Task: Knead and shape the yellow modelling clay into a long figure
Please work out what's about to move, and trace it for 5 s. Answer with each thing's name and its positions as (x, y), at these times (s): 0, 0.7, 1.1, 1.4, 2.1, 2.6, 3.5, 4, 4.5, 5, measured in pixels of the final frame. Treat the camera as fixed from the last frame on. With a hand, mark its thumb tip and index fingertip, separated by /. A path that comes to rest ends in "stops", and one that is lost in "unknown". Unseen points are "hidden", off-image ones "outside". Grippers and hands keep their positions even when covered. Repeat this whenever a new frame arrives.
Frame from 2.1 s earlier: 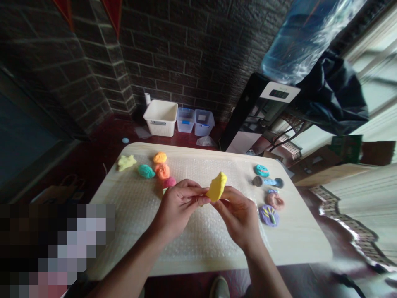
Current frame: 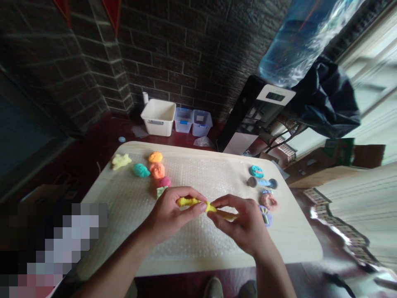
yellow modelling clay figure: (208, 208) (207, 212) (206, 215) (206, 213) (206, 213) (199, 206) (198, 206) (196, 205) (200, 204) (202, 206)
left hand: (207, 205)/(207, 204) (203, 217)/(209, 213) (201, 218)/(209, 213) (203, 217)/(208, 204) (203, 212)/(198, 203) (201, 211)/(196, 192) (198, 197)/(194, 198) (198, 198)/(193, 201) (201, 205)/(198, 203) (200, 203)/(197, 198)
right hand: (209, 213)/(210, 212) (211, 220)/(207, 213) (207, 220)/(208, 217) (209, 217)/(210, 215) (206, 222)/(207, 215) (199, 213)/(199, 212) (199, 214)/(199, 207) (199, 213)/(199, 209) (201, 211)/(205, 209) (203, 213)/(204, 210)

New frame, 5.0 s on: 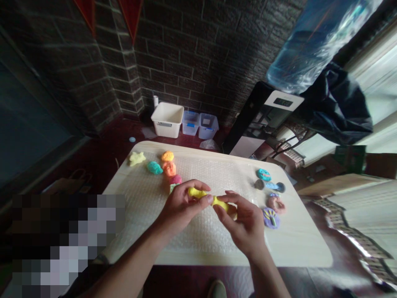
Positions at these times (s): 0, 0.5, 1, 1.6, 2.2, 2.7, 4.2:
yellow modelling clay figure: (215, 201) (218, 208) (214, 205) (216, 204) (215, 204) (213, 200) (197, 184)
left hand: (214, 197)/(210, 194) (217, 206)/(214, 207) (214, 201)/(210, 202) (213, 202)/(212, 200) (214, 204)/(215, 202) (212, 199)/(212, 197) (208, 186)/(196, 174)
right hand: (216, 207)/(217, 204) (217, 217)/(219, 213) (218, 214)/(219, 212) (225, 210)/(221, 210) (225, 210)/(219, 209) (222, 207)/(220, 202) (222, 198)/(221, 192)

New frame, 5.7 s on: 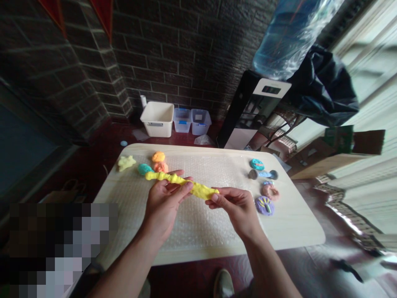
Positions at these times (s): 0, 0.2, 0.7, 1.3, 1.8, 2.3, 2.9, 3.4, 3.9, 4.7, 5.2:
yellow modelling clay figure: (184, 182) (185, 182) (188, 185) (189, 187) (188, 185) (187, 184) (187, 184) (186, 183) (187, 184) (215, 206) (199, 180)
left hand: (193, 182)/(182, 172) (194, 182)/(182, 172) (195, 184)/(185, 173) (197, 186)/(188, 174) (195, 184)/(186, 173) (195, 184)/(184, 173) (196, 184)/(185, 173) (195, 183)/(184, 173) (197, 185)/(186, 173) (217, 206)/(216, 206) (202, 181)/(201, 184)
right hand: (212, 196)/(211, 192) (215, 195)/(211, 192) (217, 196)/(216, 215) (216, 197)/(220, 219) (211, 207)/(219, 220) (209, 208)/(215, 213) (215, 196)/(214, 208) (212, 195)/(209, 200) (213, 196)/(211, 194) (230, 183)/(228, 179) (217, 187)/(208, 189)

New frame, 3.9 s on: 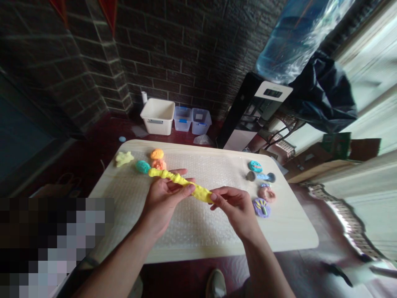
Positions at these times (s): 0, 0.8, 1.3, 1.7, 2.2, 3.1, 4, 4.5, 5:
yellow modelling clay figure: (185, 183) (212, 206) (198, 180) (195, 175) (200, 204) (208, 204) (207, 205) (199, 205) (201, 202)
left hand: (195, 184)/(185, 172) (214, 207)/(214, 206) (200, 181)/(199, 183) (195, 180)/(197, 172) (205, 185)/(210, 192) (208, 200)/(205, 214) (207, 202)/(201, 216) (210, 204)/(210, 213) (213, 201)/(216, 206)
right hand: (210, 196)/(209, 194) (229, 184)/(226, 180) (215, 187)/(205, 189) (204, 197)/(202, 195) (215, 190)/(208, 187) (214, 208)/(210, 197) (217, 207)/(215, 201) (215, 209)/(210, 204) (217, 205)/(214, 200)

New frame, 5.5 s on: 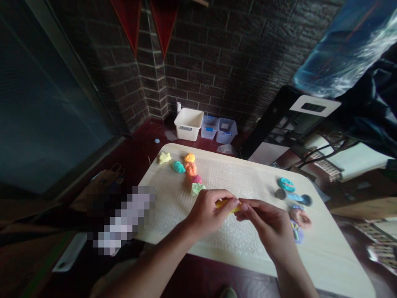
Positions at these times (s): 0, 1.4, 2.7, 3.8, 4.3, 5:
yellow modelling clay figure: (225, 204) (217, 198) (234, 194) (226, 192) (224, 190) (229, 192)
left hand: (239, 200)/(240, 208) (215, 169)/(220, 174) (230, 177)/(240, 182) (226, 179)/(226, 185) (226, 181)/(225, 187) (232, 185)/(227, 190)
right hand: (241, 207)/(237, 204) (215, 207)/(215, 216) (238, 192)/(230, 203) (224, 200)/(221, 205) (221, 201)/(219, 201) (233, 198)/(224, 202)

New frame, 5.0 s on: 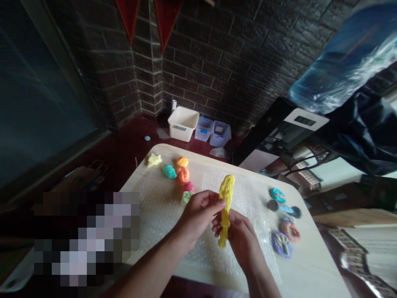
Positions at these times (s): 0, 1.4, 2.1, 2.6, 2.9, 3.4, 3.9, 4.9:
yellow modelling clay figure: (226, 208) (227, 228) (231, 214) (221, 195) (215, 201) (218, 202) (220, 212) (239, 214)
left hand: (230, 201)/(223, 205) (234, 218)/(230, 220) (233, 220)/(230, 222) (222, 195)/(221, 194) (217, 189)/(216, 185) (220, 191)/(216, 189) (220, 191)/(222, 195) (241, 222)/(243, 222)
right hand: (229, 215)/(219, 219) (234, 211)/(231, 213) (245, 207)/(238, 208) (221, 219)/(216, 219) (219, 216)/(219, 214) (224, 214)/(222, 208) (224, 216)/(218, 218) (233, 211)/(234, 221)

